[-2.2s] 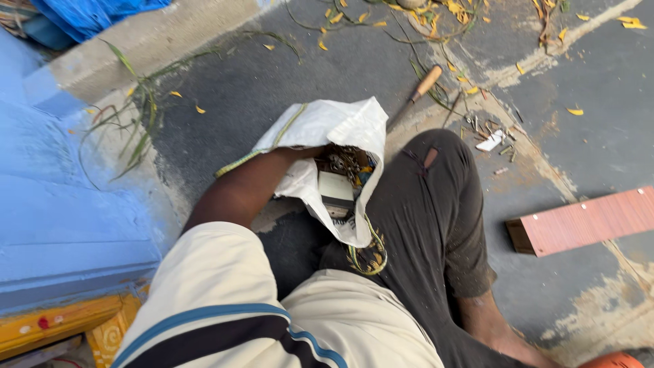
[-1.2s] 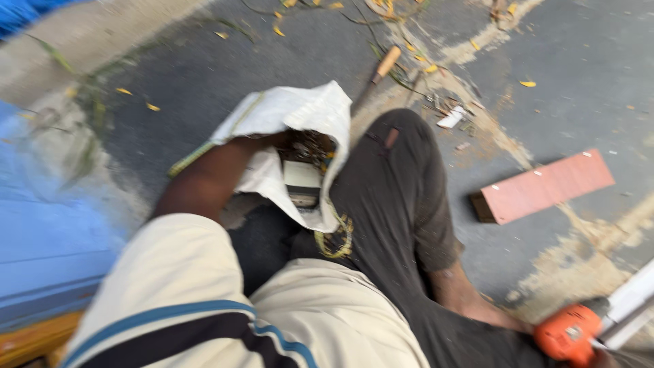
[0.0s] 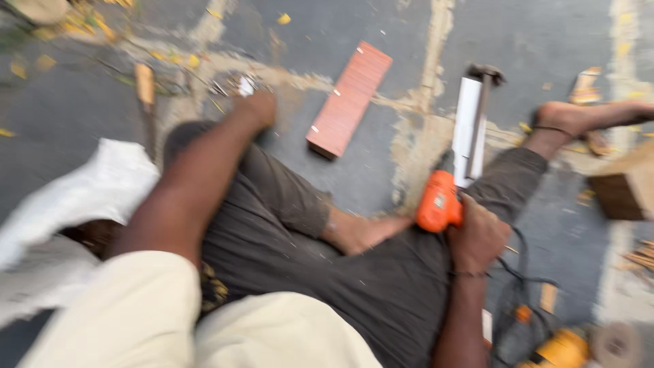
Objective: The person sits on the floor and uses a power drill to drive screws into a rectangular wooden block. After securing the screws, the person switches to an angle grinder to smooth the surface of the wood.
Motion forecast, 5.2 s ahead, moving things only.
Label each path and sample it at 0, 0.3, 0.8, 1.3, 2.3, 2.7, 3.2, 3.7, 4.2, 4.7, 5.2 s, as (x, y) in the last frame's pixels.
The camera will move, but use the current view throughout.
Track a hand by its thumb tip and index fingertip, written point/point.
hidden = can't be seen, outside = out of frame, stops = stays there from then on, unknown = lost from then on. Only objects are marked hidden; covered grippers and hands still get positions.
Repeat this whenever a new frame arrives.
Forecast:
orange power drill: (440, 200) (443, 213) (444, 213) (428, 223) (448, 201) (416, 140) (380, 140) stops
left hand: (269, 114)/(269, 110) (269, 127)/(270, 124) (270, 118)/(274, 119) (311, 115)/(312, 109) (359, 141)/(359, 134) (359, 159)/(364, 147) (355, 161)/(363, 149) stops
right hand: (458, 217)/(461, 198) (467, 227)/(467, 217) (469, 230)/(468, 220) (442, 237)/(449, 211) (418, 233)/(435, 213) (413, 185)/(434, 154) (383, 182)/(409, 147) (384, 181)/(407, 154) stops

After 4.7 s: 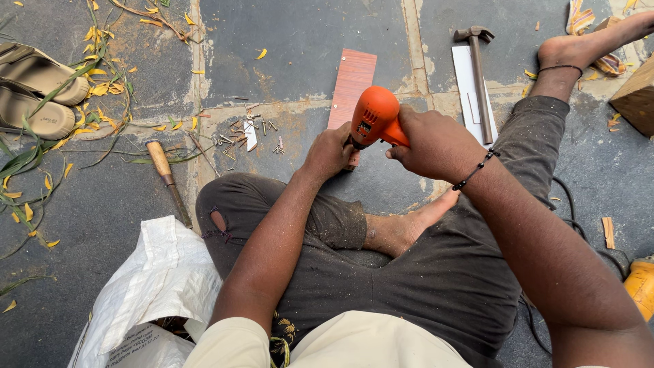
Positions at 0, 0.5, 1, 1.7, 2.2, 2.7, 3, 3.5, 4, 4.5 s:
orange power drill: (375, 117) (375, 118) (378, 117) (380, 115) (379, 122) (378, 124) (377, 125) (379, 134) (378, 133) (396, 135)
reddish rectangular wooden block: (350, 105) (350, 105) (350, 105) (350, 105) (350, 105) (350, 105) (371, 94) (414, 162) (358, 143) (358, 143)
left hand: (352, 146)/(356, 132) (352, 145)/(355, 131) (352, 133)/(357, 123) (387, 90)/(388, 103) (382, 96)/(384, 107) (381, 99)/(383, 111) (378, 99)/(380, 111) (380, 114)/(382, 120) (380, 114)/(381, 122) (363, 154)/(352, 114)
right hand: (391, 156)/(405, 123) (392, 156)/(405, 124) (394, 158)/(407, 126) (377, 158)/(396, 153) (378, 160)/(393, 149) (378, 161)/(394, 151) (382, 159)/(402, 150) (390, 164)/(403, 157) (389, 165)/(403, 157) (406, 170)/(419, 148)

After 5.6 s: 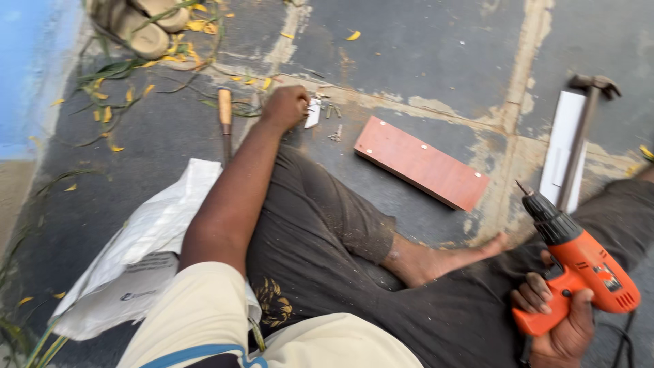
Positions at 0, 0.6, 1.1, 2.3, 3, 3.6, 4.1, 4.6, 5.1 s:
orange power drill: (582, 261) (570, 253) (556, 253) (494, 253) (495, 260) (433, 171) (435, 161) (437, 156) (443, 158)
small metal screw: hidden hidden hidden (413, 185) (409, 203) hidden hidden hidden hidden
left hand: (308, 99)/(310, 98) (322, 128)/(327, 127) (330, 130)/(328, 128) (407, 182)/(410, 181) (405, 200)/(409, 199) (399, 175)/(413, 162) (396, 171)/(412, 156) (397, 169)/(410, 157) (462, 137)/(456, 147)
right hand: (592, 297)/(546, 268) (580, 281)/(535, 256) (556, 279)/(524, 252) (477, 281)/(472, 258) (482, 290)/(477, 271) (436, 202)/(443, 191) (433, 190)/(440, 181) (437, 185)/(444, 177) (434, 194)/(451, 200)

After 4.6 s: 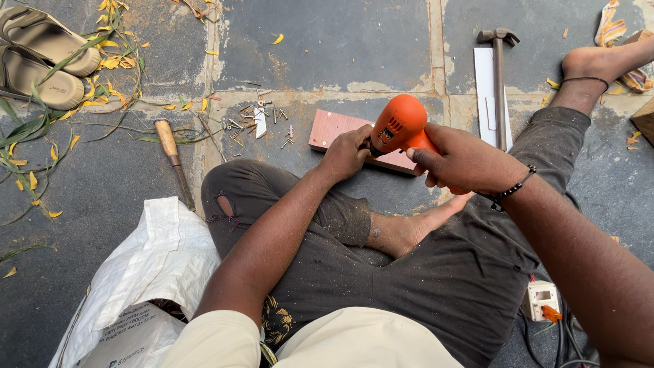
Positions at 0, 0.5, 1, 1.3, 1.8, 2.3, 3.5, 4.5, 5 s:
orange power drill: (400, 126) (405, 126) (403, 125) (400, 128) (402, 130) (410, 131) (508, 212) (512, 209) (506, 204)
left hand: (366, 150)/(374, 136) (417, 101)/(414, 112) (408, 101)/(409, 113) (404, 106)/(406, 116) (407, 110)/(405, 118) (296, 131)/(298, 129) (417, 166)/(419, 163) (289, 139)/(289, 137) (286, 122)/(287, 124)
right hand: (406, 152)/(410, 144) (406, 161)/(422, 164) (402, 163)/(422, 162) (402, 166)/(414, 158) (405, 166)/(417, 157) (424, 158)/(440, 143) (504, 238)/(474, 221) (507, 232)/(479, 219) (501, 229)/(475, 216)

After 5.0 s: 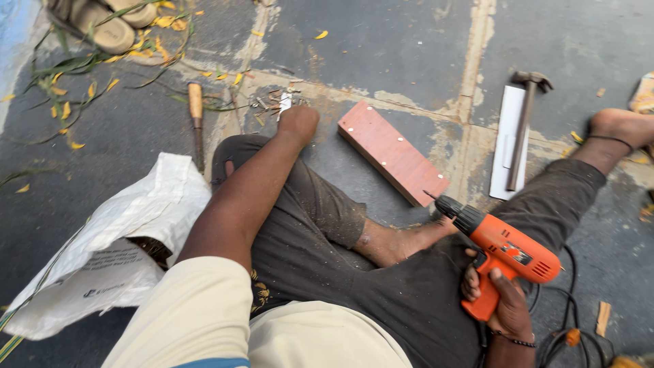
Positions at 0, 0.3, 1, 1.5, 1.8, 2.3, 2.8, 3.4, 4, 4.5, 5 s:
orange power drill: (506, 246) (505, 248) (499, 239) (490, 235) (505, 240) (558, 219) (492, 182) (486, 181) (486, 181) (492, 192) (489, 191)
small metal screw: hidden hidden (419, 185) (413, 181) (424, 187) (449, 186) hidden hidden hidden hidden hidden
left hand: (307, 120)/(308, 122) (308, 125)/(311, 124) (415, 174)/(419, 172) (407, 172)/(408, 175) (415, 177)/(417, 179) (445, 185)/(444, 181) (436, 192)/(449, 174) (434, 189)/(444, 173) (491, 159)/(499, 158) (522, 175)/(515, 185) (515, 174)/(511, 182)
right hand: (495, 271)/(472, 252) (494, 271)/(470, 253) (491, 262)/(466, 244) (482, 258)/(458, 240) (494, 264)/(468, 245) (538, 253)/(534, 243) (478, 209)/(498, 203) (478, 211)/(494, 197) (481, 210)/(497, 217) (472, 227)/(484, 228) (470, 225)/(473, 221)

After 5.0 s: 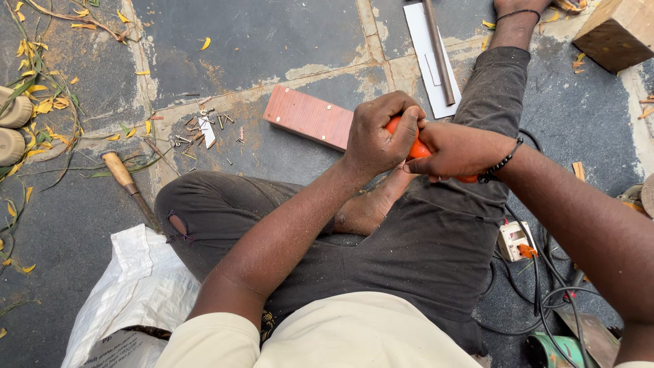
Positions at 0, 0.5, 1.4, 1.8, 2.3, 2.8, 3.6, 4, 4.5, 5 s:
orange power drill: (405, 133) (386, 125) (479, 134) (486, 126) (460, 135) (446, 129) (412, 147) (402, 148) stops
reddish rectangular wooden block: (326, 121) (392, 85) (385, 91) (311, 86) (270, 83) stops
left hand: (414, 109)/(416, 118) (385, 102)/(391, 106) (379, 152)/(366, 109) (331, 123)/(303, 103) (205, 112)/(204, 109) (216, 127)/(220, 124) (308, 136)/(312, 133) (313, 136)/(318, 133) (312, 134)/(314, 129) (311, 133)/(314, 129)
right hand: (405, 171)/(409, 164) (395, 154)/(395, 137) (486, 151)/(463, 133) (490, 146)/(468, 134) (465, 151)/(445, 135) (450, 146)/(431, 132) (419, 172)/(397, 165) (408, 175)/(386, 164) (409, 170)/(381, 168) (406, 170)/(381, 166)

